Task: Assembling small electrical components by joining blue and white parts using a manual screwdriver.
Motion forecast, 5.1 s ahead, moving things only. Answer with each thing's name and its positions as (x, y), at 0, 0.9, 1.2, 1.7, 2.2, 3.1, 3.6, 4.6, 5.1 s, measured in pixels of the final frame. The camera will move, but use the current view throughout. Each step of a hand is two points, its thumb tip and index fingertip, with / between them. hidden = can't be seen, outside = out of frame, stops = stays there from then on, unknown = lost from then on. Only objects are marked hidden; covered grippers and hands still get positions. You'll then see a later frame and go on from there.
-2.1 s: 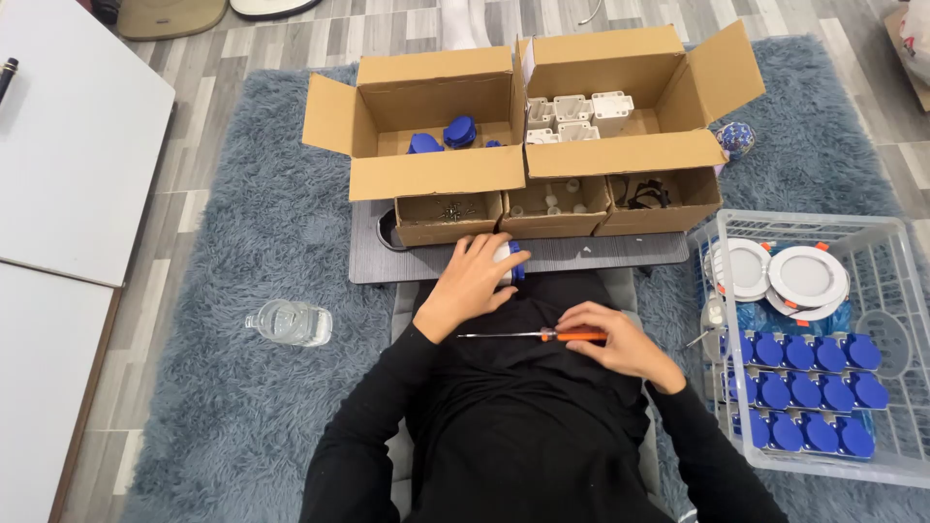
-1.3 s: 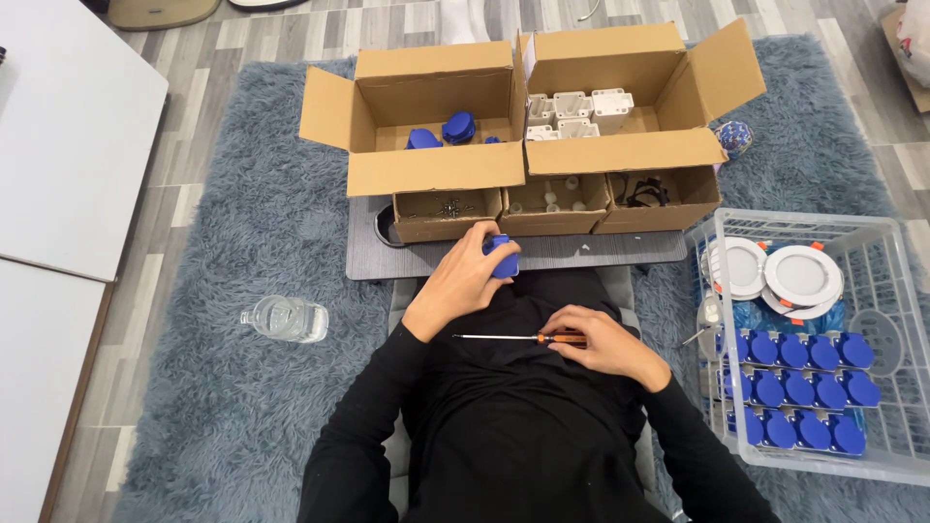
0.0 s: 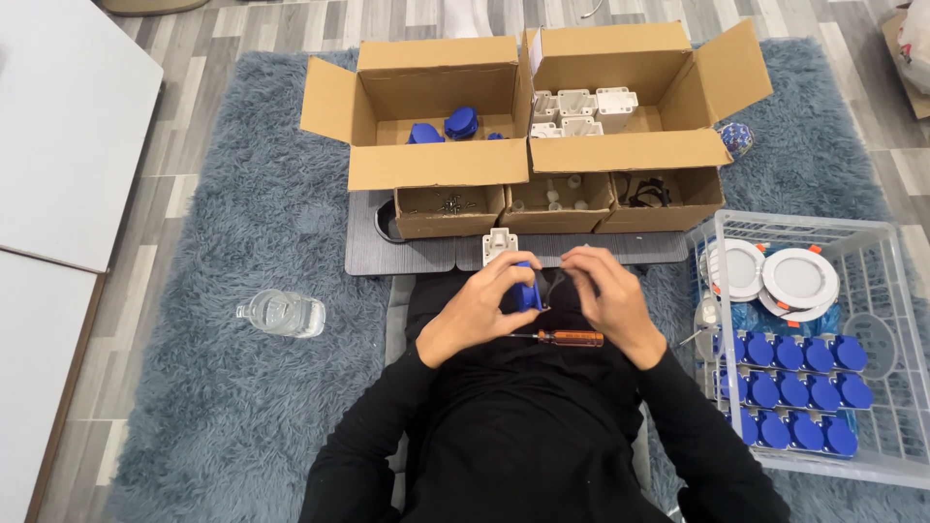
blue socket with hinged lid and black core: (525, 289) (492, 286) (487, 280) (468, 278) (464, 286) (465, 288) (460, 291) (451, 296) (450, 298)
orange-handled screwdriver: (555, 337) (555, 337) (556, 337) (575, 346) (583, 328) (584, 330) (568, 339) (558, 347) (553, 354)
left hand: (538, 311)/(532, 286) (502, 297)/(488, 273) (478, 281)/(483, 262) (441, 265)/(472, 263) (482, 277)/(482, 277) (484, 272)/(480, 283) (480, 271)/(477, 290) (469, 273)/(468, 293) (472, 280)/(468, 298)
right hand: (571, 266)/(563, 265) (641, 245)/(641, 233) (567, 348)/(566, 334) (577, 358)/(571, 344) (578, 337)/(575, 322) (576, 334)/(575, 318) (559, 348)/(556, 329) (552, 358)/(544, 340) (549, 362)/(538, 351)

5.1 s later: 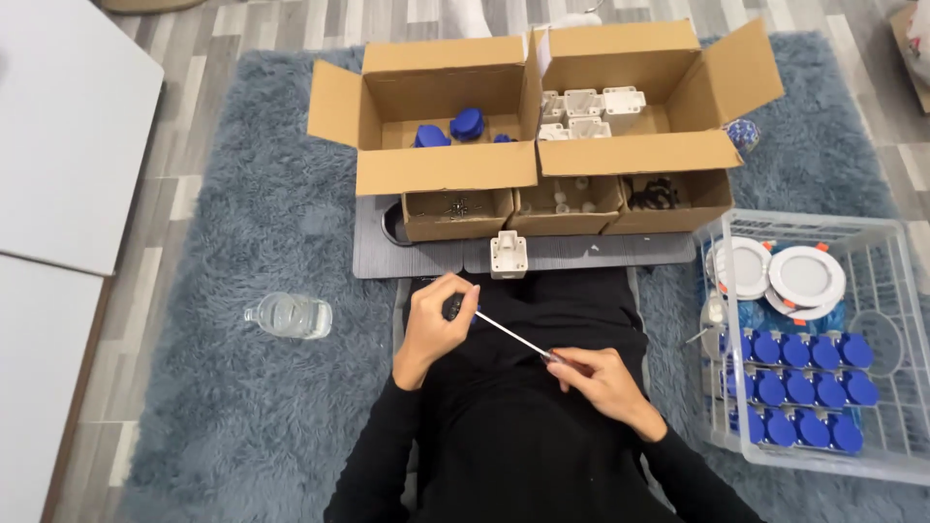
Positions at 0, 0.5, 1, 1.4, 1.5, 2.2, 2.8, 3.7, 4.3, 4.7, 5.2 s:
blue socket with hinged lid and black core: (455, 305) (442, 303) (441, 303) (439, 300) (439, 303) (442, 305) (438, 299) (435, 296) (442, 298) stops
orange-handled screwdriver: (559, 360) (550, 356) (547, 359) (547, 355) (549, 356) (546, 360) (543, 355) (541, 357) (540, 364) (540, 360) (568, 359)
left hand: (478, 287)/(474, 305) (458, 280)/(458, 298) (459, 281)/(458, 299) (459, 283)/(457, 297) (459, 287)/(455, 294) (464, 291)/(457, 302) (455, 277)/(452, 300) (456, 281)/(451, 291) (461, 282)/(455, 296) (458, 277)/(454, 294) (461, 278)/(461, 290)
right hand: (554, 367)/(544, 356) (543, 365)/(540, 345) (542, 370)/(540, 351) (539, 364)/(538, 343) (541, 364)/(541, 339) (543, 371)/(537, 352) (530, 361)/(529, 342) (533, 369)/(529, 344) (538, 369)/(524, 368) (534, 371)/(529, 355) (561, 370)/(558, 375)

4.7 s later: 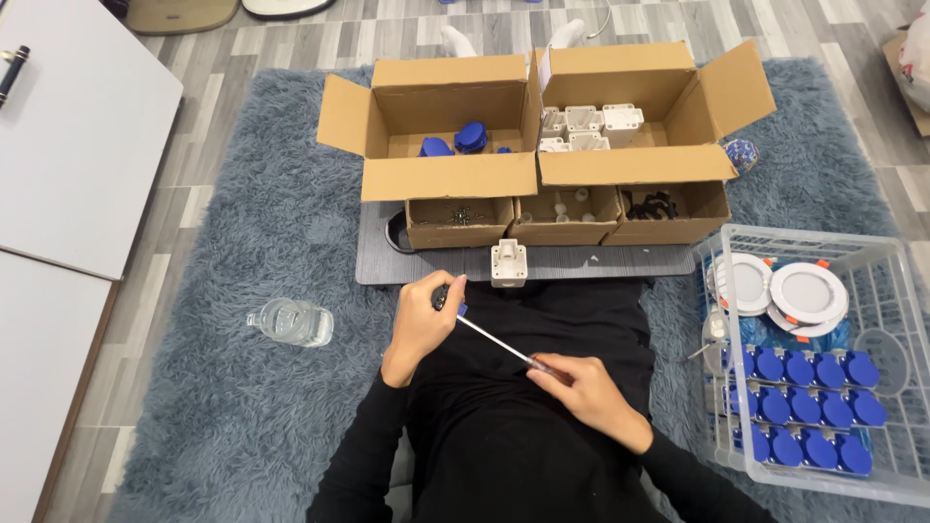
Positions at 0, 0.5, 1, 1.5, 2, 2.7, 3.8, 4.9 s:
blue socket with hinged lid and black core: (445, 298) (450, 301) (567, 355) (591, 342) (579, 345) (568, 352) (562, 360) (560, 361)
orange-handled screwdriver: (542, 366) (570, 367) (601, 339) (632, 333) (619, 334) (606, 339) (598, 344) (597, 347)
left hand: (463, 282)/(459, 299) (466, 283)/(466, 295) (571, 375)/(586, 324) (560, 364)/(552, 348) (556, 355)/(556, 342) (549, 353)/(544, 348) (547, 352)/(535, 351) (545, 353)/(538, 354)
right hand: (536, 378)/(531, 361) (563, 377)/(560, 382) (572, 351)/(591, 355) (601, 334)/(622, 342) (590, 340)/(610, 344) (576, 348)/(597, 351) (569, 353)/(589, 356) (562, 361)/(587, 358)

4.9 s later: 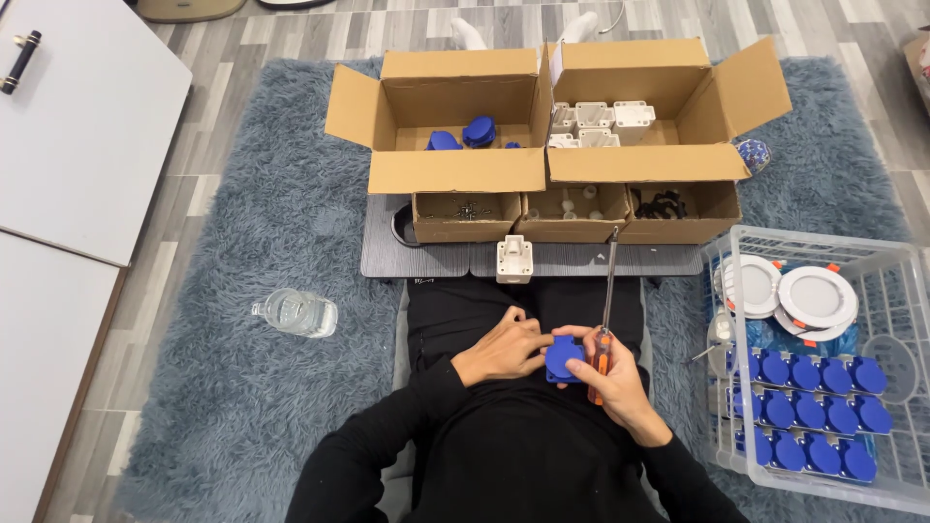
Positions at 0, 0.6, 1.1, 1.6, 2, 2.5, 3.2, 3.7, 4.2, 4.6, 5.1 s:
blue socket with hinged lid and black core: (564, 360) (549, 354) (540, 356) (545, 357) (535, 359) (533, 357) (529, 350) (492, 271) (444, 122) (432, 142) (432, 142)
orange-handled screwdriver: (602, 347) (590, 355) (579, 372) (591, 343) (570, 373) (583, 359) (566, 372) (548, 365) (539, 356) (550, 360) (550, 360)
left hand: (549, 353)/(541, 353) (522, 328)/(544, 327) (515, 321)/(547, 334) (526, 331)/(553, 367) (518, 324)/(549, 347) (517, 320)/(547, 353) (518, 331)/(545, 321) (517, 297)/(508, 253) (444, 111)/(432, 87) (495, 250)/(497, 235) (525, 288)/(504, 248)
right hand: (566, 361)/(591, 358) (534, 377)/(576, 365) (527, 372)/(571, 374) (568, 324)/(583, 351) (523, 379)/(566, 373) (547, 337)/(562, 360) (514, 370)/(561, 371) (520, 362)/(557, 361) (520, 362)/(547, 351) (555, 323)/(565, 322) (592, 287)/(607, 265)

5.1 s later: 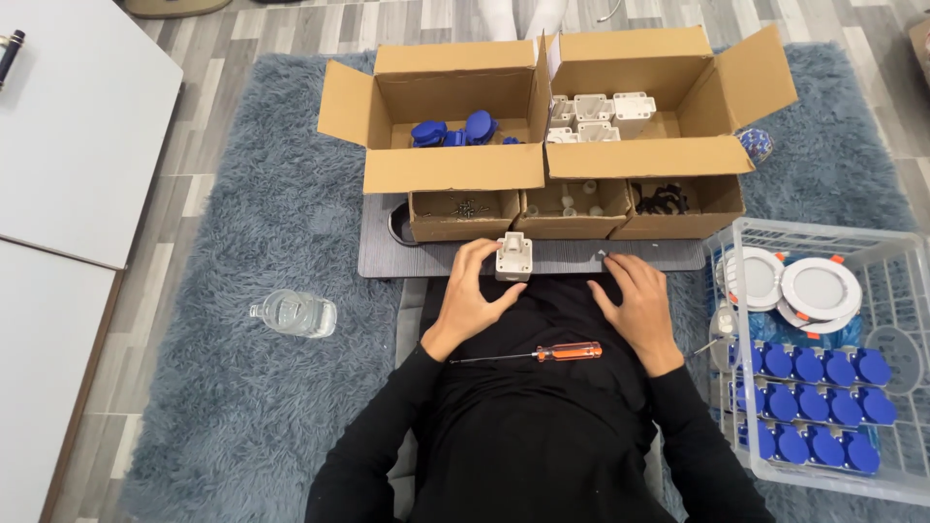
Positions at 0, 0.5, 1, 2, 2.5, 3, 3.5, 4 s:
white plastic socket housing: (513, 256) (509, 257) (512, 256) (512, 272) stops
left hand: (522, 286)/(501, 246) (530, 283)/(495, 235) (534, 282)/(500, 235) (530, 289)/(505, 262) stops
right hand: (591, 282)/(605, 259) (608, 276)/(632, 255) (586, 274)/(587, 259) (515, 255)/(512, 252) (517, 256)/(512, 255) stops

